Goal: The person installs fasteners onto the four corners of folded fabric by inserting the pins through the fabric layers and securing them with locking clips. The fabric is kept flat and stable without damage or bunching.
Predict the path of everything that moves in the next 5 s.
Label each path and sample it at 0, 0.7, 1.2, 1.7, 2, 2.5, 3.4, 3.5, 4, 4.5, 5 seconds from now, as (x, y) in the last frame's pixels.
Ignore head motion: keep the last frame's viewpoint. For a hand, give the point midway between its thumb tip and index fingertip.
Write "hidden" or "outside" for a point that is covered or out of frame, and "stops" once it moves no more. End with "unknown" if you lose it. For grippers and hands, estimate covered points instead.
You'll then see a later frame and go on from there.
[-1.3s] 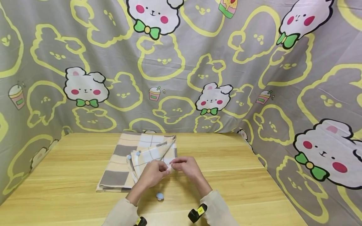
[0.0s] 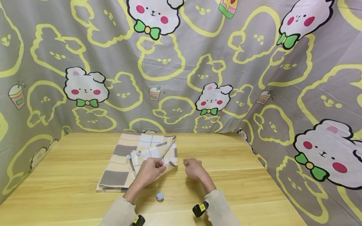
small white fastener pin: hidden hidden hidden (181, 168) (176, 167) (171, 168) (170, 167) stops
right hand: (186, 166) (187, 170) (186, 171) (181, 172) (174, 171) (170, 172) (169, 172) (169, 172) (169, 171) (169, 171) (168, 166)

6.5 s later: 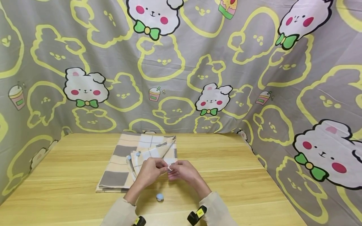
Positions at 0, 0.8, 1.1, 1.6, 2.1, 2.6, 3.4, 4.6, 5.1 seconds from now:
round blue fastener cap: (159, 197) (159, 197) (159, 197) (159, 197) (159, 197) (159, 197) (159, 197) hidden (167, 183)
left hand: (168, 170) (168, 171) (168, 171) (168, 170) (169, 172) (166, 168) (168, 173) (163, 200) (167, 187)

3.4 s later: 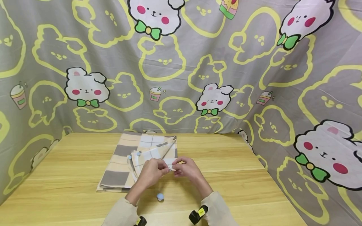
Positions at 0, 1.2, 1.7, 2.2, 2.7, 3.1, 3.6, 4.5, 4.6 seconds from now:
round blue fastener cap: (160, 197) hidden (167, 183) (165, 160) (167, 162) (167, 161) (169, 162) stops
left hand: (169, 173) (163, 200) (168, 186) (166, 161) (166, 163) (168, 163) stops

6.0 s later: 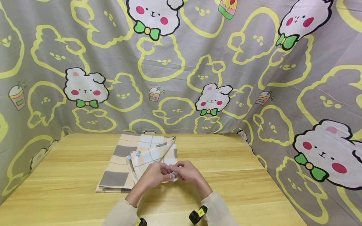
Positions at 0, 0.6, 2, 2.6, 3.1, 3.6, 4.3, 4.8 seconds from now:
round blue fastener cap: (138, 154) (138, 154) (138, 154) (139, 157) (141, 159) (140, 159) (144, 156) (162, 166)
left hand: (173, 178) (173, 184) (133, 154) (135, 159) (136, 160) (134, 161) (139, 159) (158, 167)
right hand: (170, 171) (171, 174) (172, 181) (172, 181) (172, 181) (172, 181) (172, 167) (171, 160)

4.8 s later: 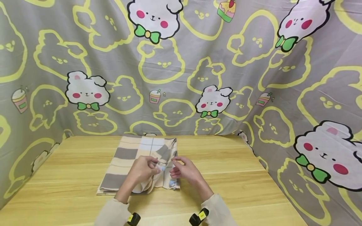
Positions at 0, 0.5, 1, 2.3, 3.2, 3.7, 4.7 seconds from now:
round blue fastener cap: (162, 168) (168, 174) (169, 177) (172, 178) (171, 180) (171, 181) (170, 183)
left hand: (158, 169) (166, 178) (165, 180) (167, 179) (174, 165) (174, 175) (172, 178)
right hand: (172, 162) (172, 171) (174, 173) (176, 173) (177, 174) (177, 174) (175, 176)

